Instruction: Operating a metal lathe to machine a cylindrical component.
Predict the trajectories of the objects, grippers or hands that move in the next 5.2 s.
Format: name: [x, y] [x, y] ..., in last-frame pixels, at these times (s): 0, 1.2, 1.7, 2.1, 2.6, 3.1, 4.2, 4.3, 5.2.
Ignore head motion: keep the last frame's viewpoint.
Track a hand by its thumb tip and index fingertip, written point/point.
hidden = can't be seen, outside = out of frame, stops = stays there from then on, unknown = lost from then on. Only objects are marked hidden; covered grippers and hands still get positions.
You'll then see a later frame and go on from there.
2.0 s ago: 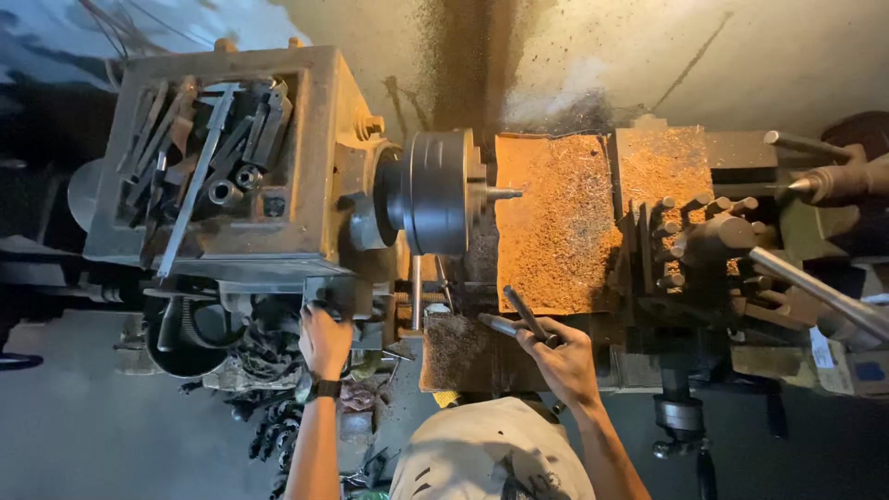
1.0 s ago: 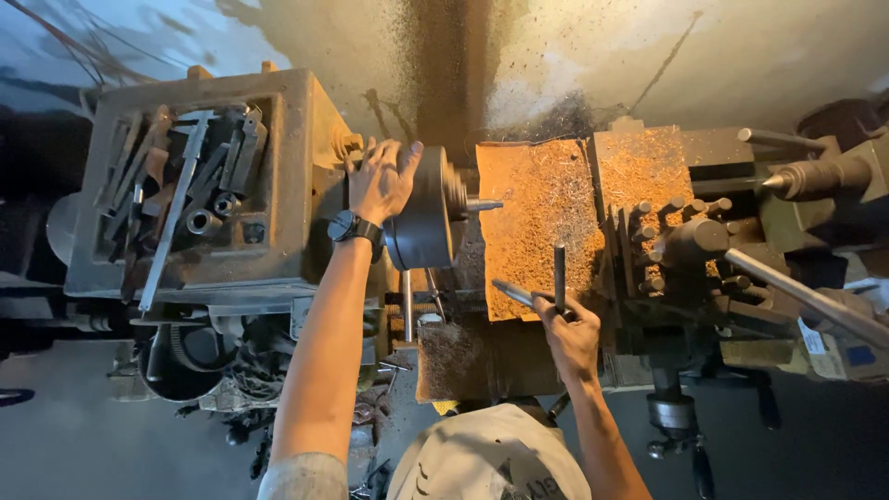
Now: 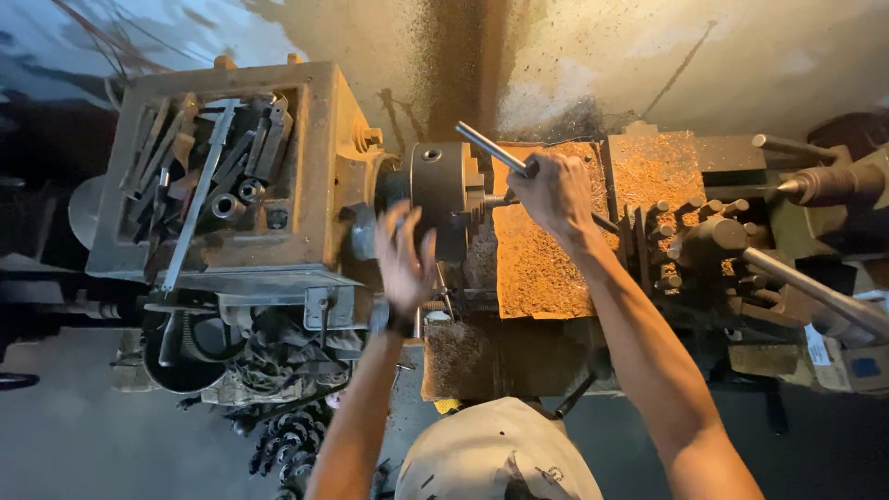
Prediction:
T-handle chuck key: [522, 169] [588, 223] [574, 259] [568, 268] [530, 288] [483, 166] [446, 132] [447, 170] [433, 203]
round lathe chuck: [442, 200] [442, 200] [442, 200] [442, 200] [431, 204] [438, 217] [454, 212] [462, 236] [462, 236]
left hand: [431, 230]/[415, 209] [331, 331]/[320, 308] [398, 304]/[390, 288] [442, 294]/[436, 272] [422, 190]/[392, 166] [425, 227]/[409, 202] [432, 250]/[420, 229] [387, 304]/[400, 263] outside/[498, 377]
right hand: [520, 166]/[529, 187] [579, 224]/[576, 234] [570, 257]/[567, 267] [566, 266]/[565, 278] [531, 301]/[529, 273] [480, 165]/[456, 151] [438, 120]/[443, 117] [446, 146]/[454, 146] [431, 194]/[426, 192]

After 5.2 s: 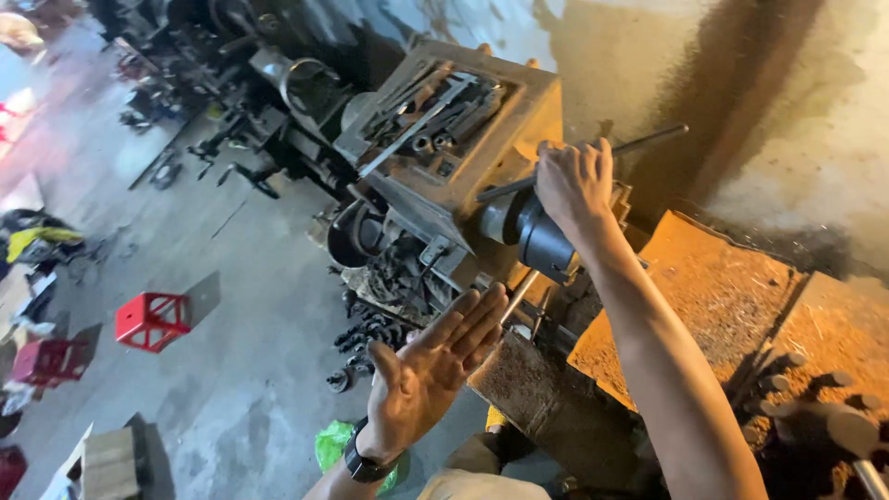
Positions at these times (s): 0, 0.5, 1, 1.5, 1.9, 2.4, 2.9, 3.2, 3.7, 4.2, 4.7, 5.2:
T-handle chuck key: [556, 181] [587, 171] [612, 141] [531, 295] [540, 325] [524, 321] [545, 314] stops
hollow steel cylinder: hidden hidden hidden hidden hidden hidden hidden hidden [629, 463] [583, 420] [590, 428] [591, 427]
left hand: [374, 347]/[473, 295] [550, 192]/[535, 164] [580, 115]/[565, 104] [513, 279]/[533, 285] [550, 332]/[544, 322] [528, 339]/[526, 328] [583, 480]/[588, 468] [569, 426]/[576, 413] [435, 271]/[423, 273] [461, 273]/[441, 267] [479, 291]/[476, 276] [547, 360]/[552, 329]
right hand: [552, 167]/[550, 164] [587, 175]/[576, 155] [677, 134]/[708, 127] [633, 325]/[631, 328] [599, 489]/[605, 488] outside outside outside [602, 451]/[619, 440] [560, 410]/[572, 411] [568, 411]/[578, 415] [571, 410]/[580, 413]

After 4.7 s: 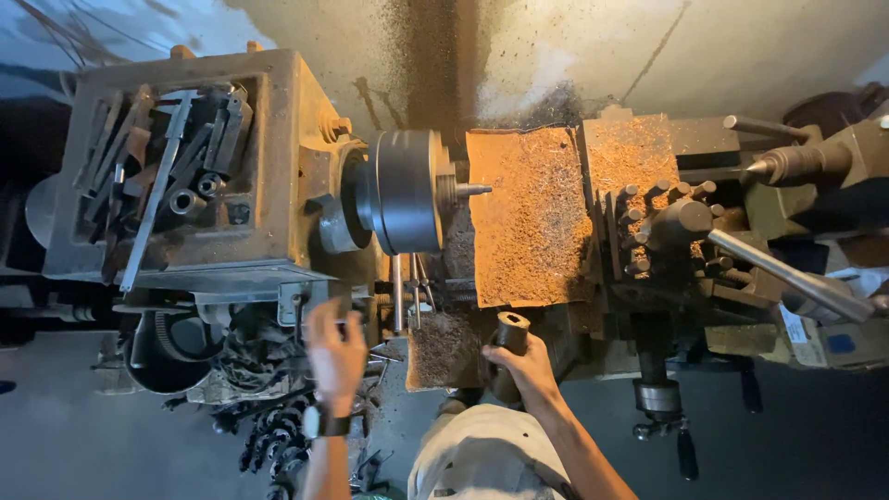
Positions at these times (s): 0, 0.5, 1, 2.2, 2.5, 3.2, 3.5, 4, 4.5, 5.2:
round lathe chuck: [408, 192] [408, 192] [408, 192] [409, 211] [407, 174] [448, 215] [433, 213] [389, 173] stops
hollow steel cylinder: [508, 351] [508, 350] [512, 350] [536, 337] [545, 287] [386, 100] [380, 112] [478, 265] [477, 316] [482, 317]
small black switch lever: [297, 317] [297, 317] [297, 317] [297, 317] [297, 317] [297, 317] [297, 317] [297, 317] [290, 304] [283, 299]
left hand: [352, 314]/[340, 303] [447, 328]/[434, 301] [432, 304]/[419, 280] [427, 188]/[422, 163] [391, 216]/[399, 222] [396, 243]/[409, 245] [390, 233]/[411, 223] [400, 288]/[409, 282] [299, 309]/[294, 323] [330, 293]/[309, 279]
right hand: [486, 353]/[494, 350] [487, 350]/[494, 346] [491, 350]/[496, 349] [518, 329]/[524, 329] [516, 293]/[526, 285] [362, 114]/[370, 101] [363, 122]/[367, 109] [461, 243]/[470, 244] [470, 289]/[465, 292] [473, 292]/[472, 297]

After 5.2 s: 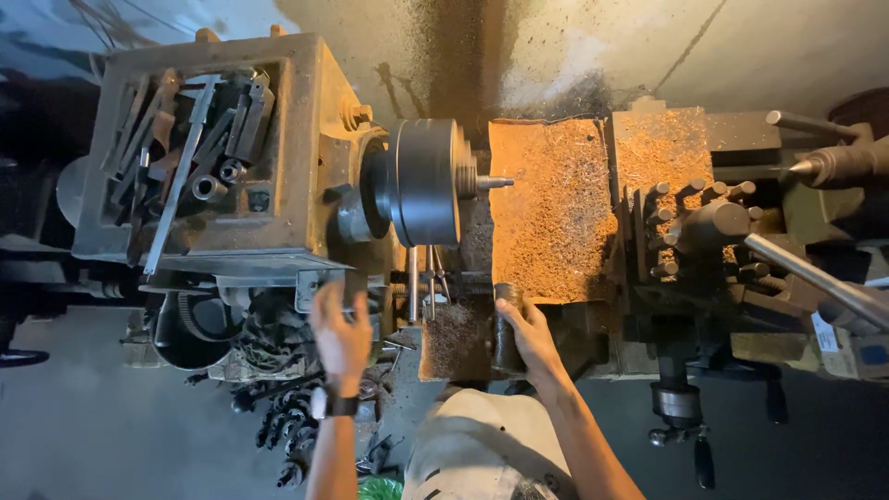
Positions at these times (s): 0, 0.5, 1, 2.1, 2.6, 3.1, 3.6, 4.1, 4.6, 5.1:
round lathe chuck: [428, 182] [428, 182] [428, 182] [432, 176] [458, 213] [471, 205] [460, 198] [403, 175] stops
hollow steel cylinder: [508, 328] [513, 332] [514, 330] [547, 394] [481, 161] [455, 81] [481, 182] [495, 337] [492, 350] [496, 354]
small black switch lever: [314, 297] [314, 297] [314, 297] [314, 297] [314, 297] [314, 297] [314, 297] [308, 294] [293, 298] [300, 295]
left hand: [361, 296]/[342, 281] [457, 300]/[446, 277] [432, 265]/[428, 247] [409, 125]/[397, 130] [410, 261]/[433, 244] [442, 241]/[460, 234] [455, 260]/[465, 256] [313, 302]/[303, 313] [324, 302]/[292, 298] [323, 298]/[301, 286]
right hand: [501, 303]/[498, 307] [508, 306]/[504, 307] [508, 305]/[504, 306] [533, 388]/[539, 371] [452, 160]/[472, 144] [426, 82]/[437, 69] [456, 188]/[464, 177] [474, 324]/[485, 325] [466, 334]/[477, 332] [471, 339]/[481, 339]

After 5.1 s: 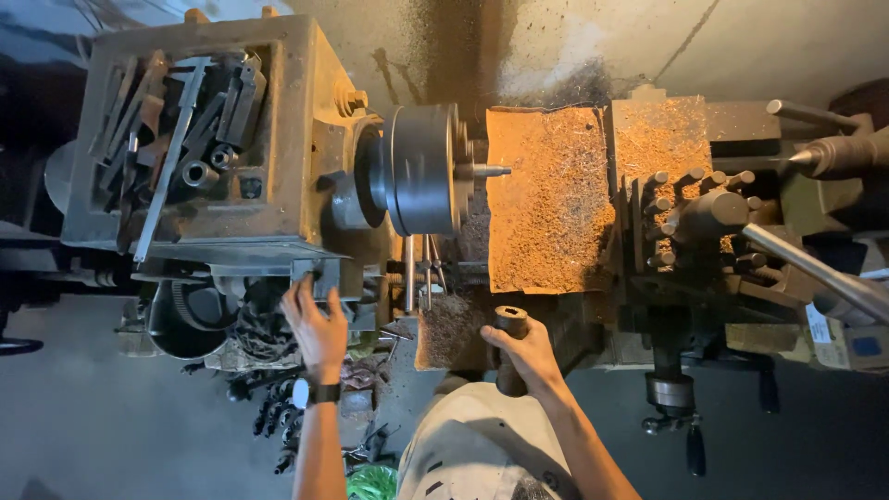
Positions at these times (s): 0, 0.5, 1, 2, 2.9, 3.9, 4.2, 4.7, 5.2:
round lathe chuck: [424, 169] [424, 169] [428, 170] [442, 176] [444, 186] [416, 170] stops
hollow steel cylinder: [511, 349] [515, 348] [514, 346] [539, 350] [423, 90] [485, 256] [489, 317] [496, 337] [499, 337]
left hand: [333, 290]/[310, 278] [404, 285]/[391, 263] [464, 233]/[424, 187] [465, 128]/[451, 134] [407, 208]/[425, 191] [417, 259]/[424, 258] [318, 285]/[284, 283] [313, 299]/[307, 309] [311, 298]/[288, 281]
right hand: [485, 333]/[496, 333] [488, 331]/[497, 328] [488, 329]/[496, 326] [527, 327]/[529, 324] [402, 95]/[412, 85] [467, 244]/[474, 243] [496, 277]/[481, 288] [495, 298]/[482, 305] [494, 298]/[483, 300]

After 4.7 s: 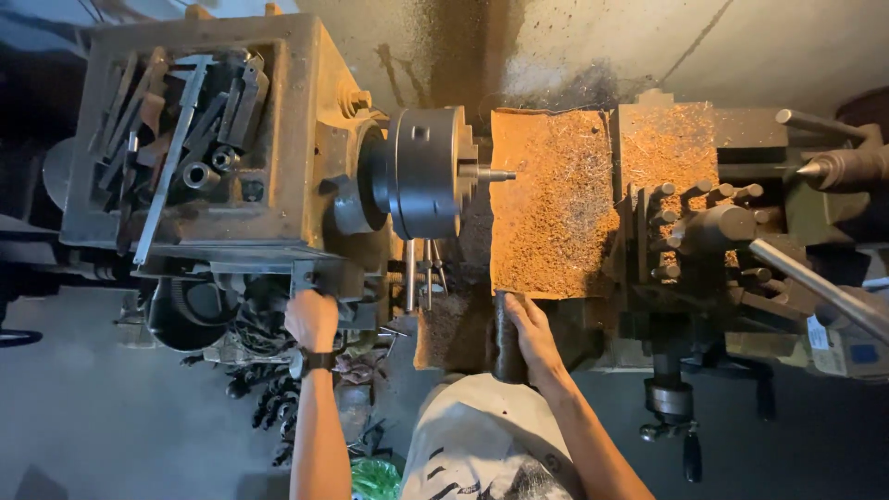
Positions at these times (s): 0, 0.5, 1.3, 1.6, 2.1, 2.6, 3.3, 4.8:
hollow steel cylinder: [510, 337] [512, 337] [512, 340] [513, 316] [517, 166] [520, 155] [494, 339] [498, 340]
left hand: [324, 292]/[318, 301] [323, 292]/[301, 274] [425, 250]/[423, 230] [468, 214]/[449, 158] [470, 215]/[467, 174] [466, 217]/[465, 171] [324, 292]/[319, 300] [409, 283]/[399, 265]
right hand: [509, 298]/[496, 304] [509, 298]/[497, 299] [507, 302]/[499, 309] [502, 306]/[506, 300] [544, 171]/[522, 143] [526, 169]/[520, 132] [480, 333]/[485, 308] [483, 335]/[489, 311]

